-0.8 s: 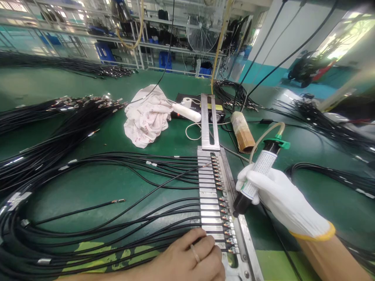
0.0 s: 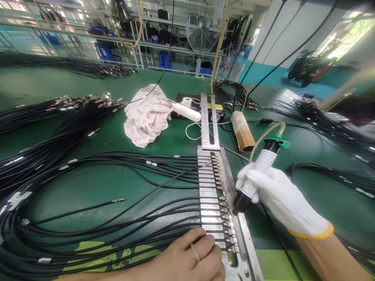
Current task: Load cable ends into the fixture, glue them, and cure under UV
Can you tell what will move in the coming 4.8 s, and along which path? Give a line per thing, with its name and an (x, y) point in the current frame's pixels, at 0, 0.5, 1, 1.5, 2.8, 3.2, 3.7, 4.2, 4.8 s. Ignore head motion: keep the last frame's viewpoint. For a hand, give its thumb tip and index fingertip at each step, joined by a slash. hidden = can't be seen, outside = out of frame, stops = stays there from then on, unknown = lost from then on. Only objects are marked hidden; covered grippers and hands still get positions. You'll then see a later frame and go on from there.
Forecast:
glue syringe with green cap: (255, 176) (258, 174) (255, 178) (254, 180) (255, 180) (253, 182) (253, 183) (253, 183) (257, 178)
left hand: (221, 271)/(219, 264) (217, 272)/(218, 262) (217, 275)/(220, 263) (217, 277)/(220, 264) (217, 272)/(219, 262) (219, 274)/(219, 264) outside/(220, 264) outside/(220, 267) outside/(221, 267)
right hand: (245, 173)/(239, 180) (247, 171)/(239, 178) (243, 176)/(237, 183) (242, 177)/(236, 185) (243, 178)/(237, 186) (240, 179)/(236, 187) (241, 181)/(235, 188) (241, 182)/(236, 188) (245, 179)/(238, 185)

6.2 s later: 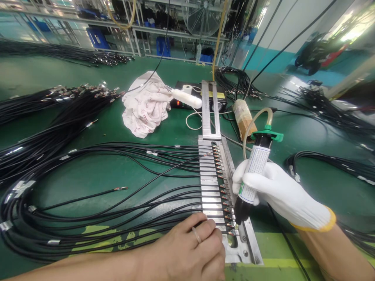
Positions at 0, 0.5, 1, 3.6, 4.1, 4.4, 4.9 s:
glue syringe with green cap: (253, 175) (254, 174) (256, 172) (275, 145) (335, 145) outside outside
right hand: (242, 177)/(236, 181) (243, 177)/(236, 180) (243, 175)/(237, 180) (260, 138)/(252, 137) (292, 140)/(282, 132) (370, 168)/(329, 160) outside/(330, 159)

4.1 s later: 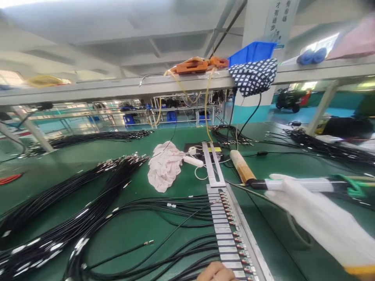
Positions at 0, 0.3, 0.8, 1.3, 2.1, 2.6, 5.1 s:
glue syringe with green cap: (302, 185) (310, 211) (306, 219) (302, 205) (281, 176) hidden (262, 190)
taped cardboard tube: (242, 167) (242, 167) (242, 167) (249, 162) (258, 157) (246, 166) (247, 175)
right hand: (272, 184)/(268, 178) (313, 200)/(297, 198) (323, 214)/(302, 196) (332, 192)/(318, 177) (303, 167)/(300, 155) unknown

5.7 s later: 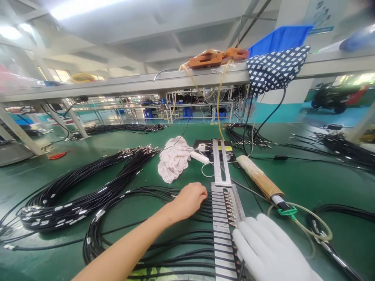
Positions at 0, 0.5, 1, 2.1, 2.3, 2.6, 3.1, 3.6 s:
black cable with metal tip: (161, 212) (190, 196) (177, 183) (87, 202) (69, 206) (126, 198) (133, 200) (137, 201)
left hand: (204, 196)/(204, 200) (209, 189)/(208, 195) (187, 176)/(183, 179) unknown
right hand: (253, 250)/(236, 238) (257, 238)/(244, 231) (247, 234)/(233, 226) (186, 191)/(182, 190) (166, 181)/(164, 181) (162, 167)/(158, 162) (174, 170)/(176, 174) (163, 167)/(171, 169)

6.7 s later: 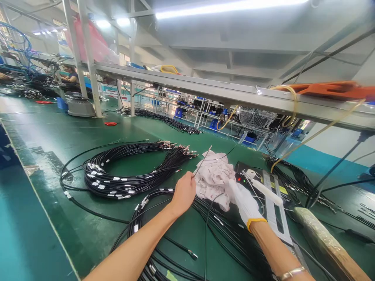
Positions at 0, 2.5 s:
left hand: (193, 179)/(195, 179) (195, 189)/(198, 189)

